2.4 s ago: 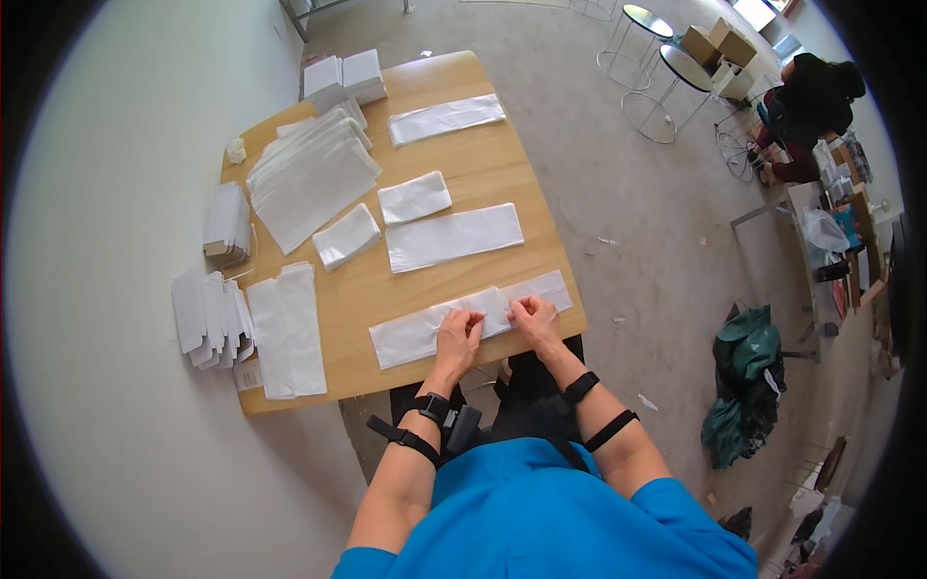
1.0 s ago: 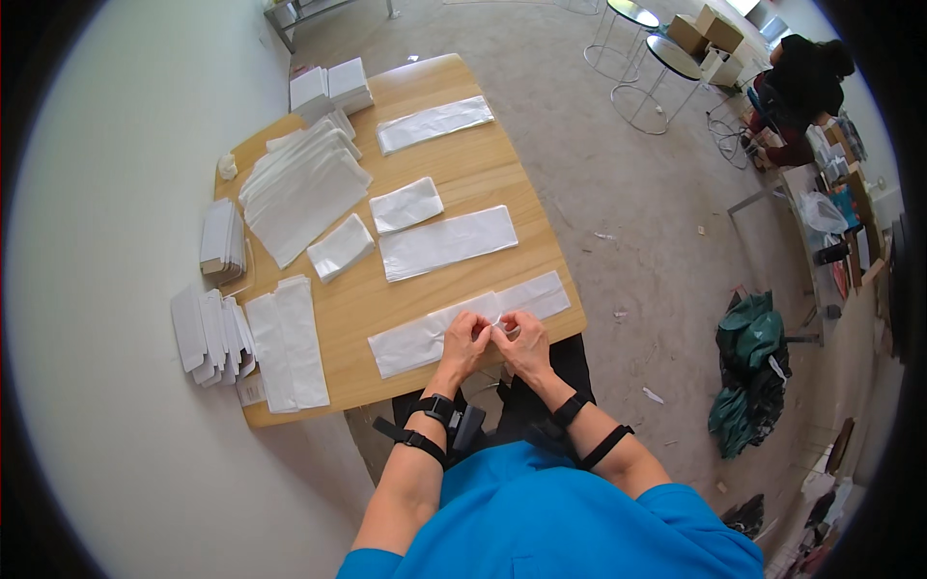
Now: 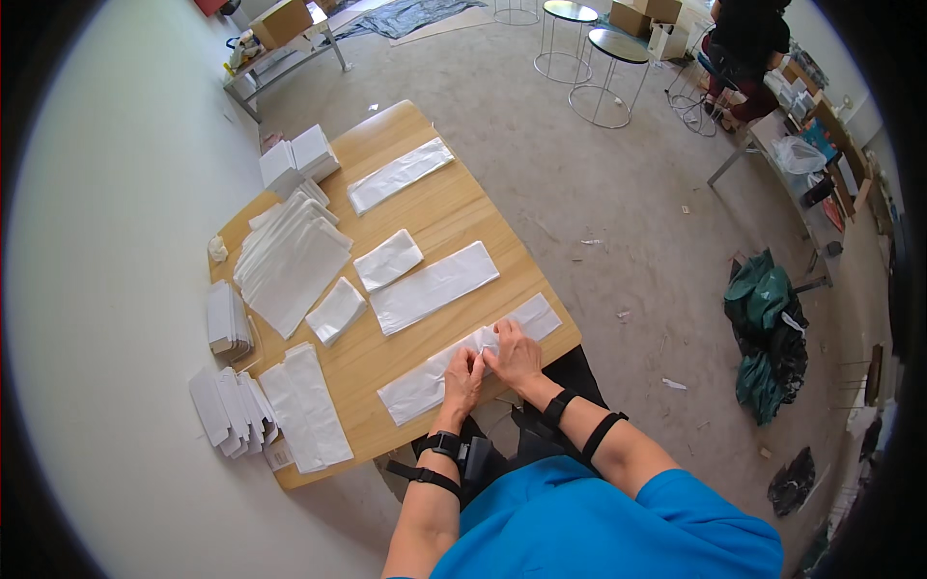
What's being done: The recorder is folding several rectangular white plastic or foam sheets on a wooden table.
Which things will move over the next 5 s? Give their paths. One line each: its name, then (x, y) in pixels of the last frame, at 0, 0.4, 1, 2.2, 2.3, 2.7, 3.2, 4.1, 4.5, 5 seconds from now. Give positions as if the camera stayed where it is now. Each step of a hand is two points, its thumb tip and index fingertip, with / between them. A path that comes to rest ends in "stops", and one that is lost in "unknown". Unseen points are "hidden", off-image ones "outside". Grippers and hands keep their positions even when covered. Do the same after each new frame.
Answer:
long translucent white sheet: (432, 379) (431, 379) (428, 380) (356, 398) stops
thin white plastic sheet: (521, 321) (521, 321) (521, 321) (510, 333) (512, 332) (518, 332) (518, 331) (489, 354) stops
left hand: (481, 355)/(475, 360) (481, 357)/(476, 362) (458, 353)/(461, 360) (465, 409)/(430, 376) (465, 405)/(438, 374) (500, 349)/(493, 337) (505, 354)/(492, 330) (447, 368)/(438, 367) (457, 394)/(460, 398) (466, 370)/(466, 380)
right hand: (490, 346)/(501, 330) (492, 345)/(503, 332) (502, 347)/(491, 335) (550, 317)/(552, 311) (553, 315)/(556, 309) (552, 315)/(560, 310) (542, 316)/(550, 301) (513, 334)/(518, 331) (486, 391)/(483, 383) (483, 383)/(487, 382)

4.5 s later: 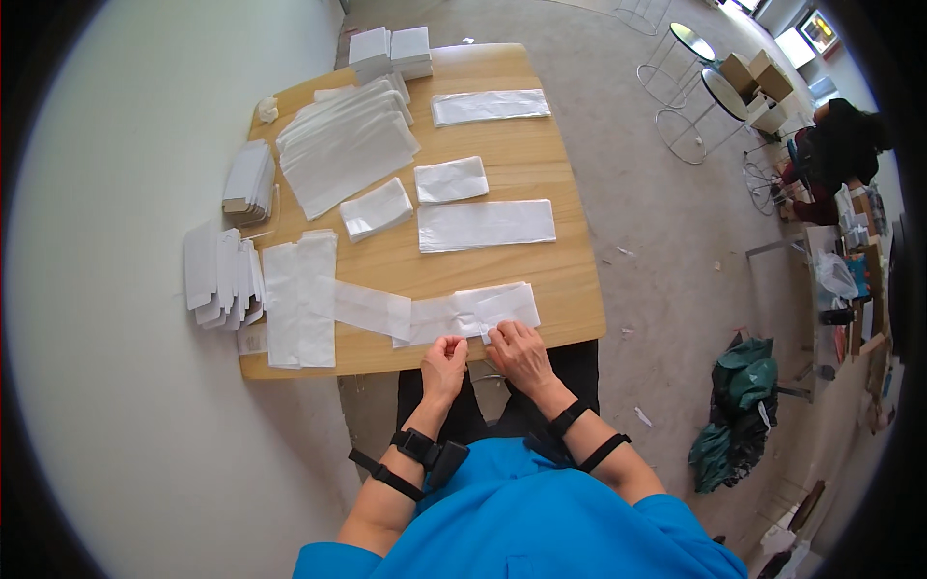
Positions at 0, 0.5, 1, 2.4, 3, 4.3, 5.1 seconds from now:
long translucent white sheet: (364, 307) (364, 307) (364, 307) (364, 307) (363, 308) (493, 311) (511, 310)
left hand: (464, 339)/(464, 344) (481, 319)/(475, 329) (460, 312)/(454, 316) (464, 306)/(469, 313) (352, 318)/(351, 330) (467, 346)/(438, 304) (470, 353)/(458, 314)
right hand: (495, 347)/(497, 338) (497, 338)/(503, 338) (528, 302)/(533, 306) (521, 294)/(521, 297) (524, 303)/(524, 307) (537, 293)/(559, 254) (553, 296)/(576, 265)

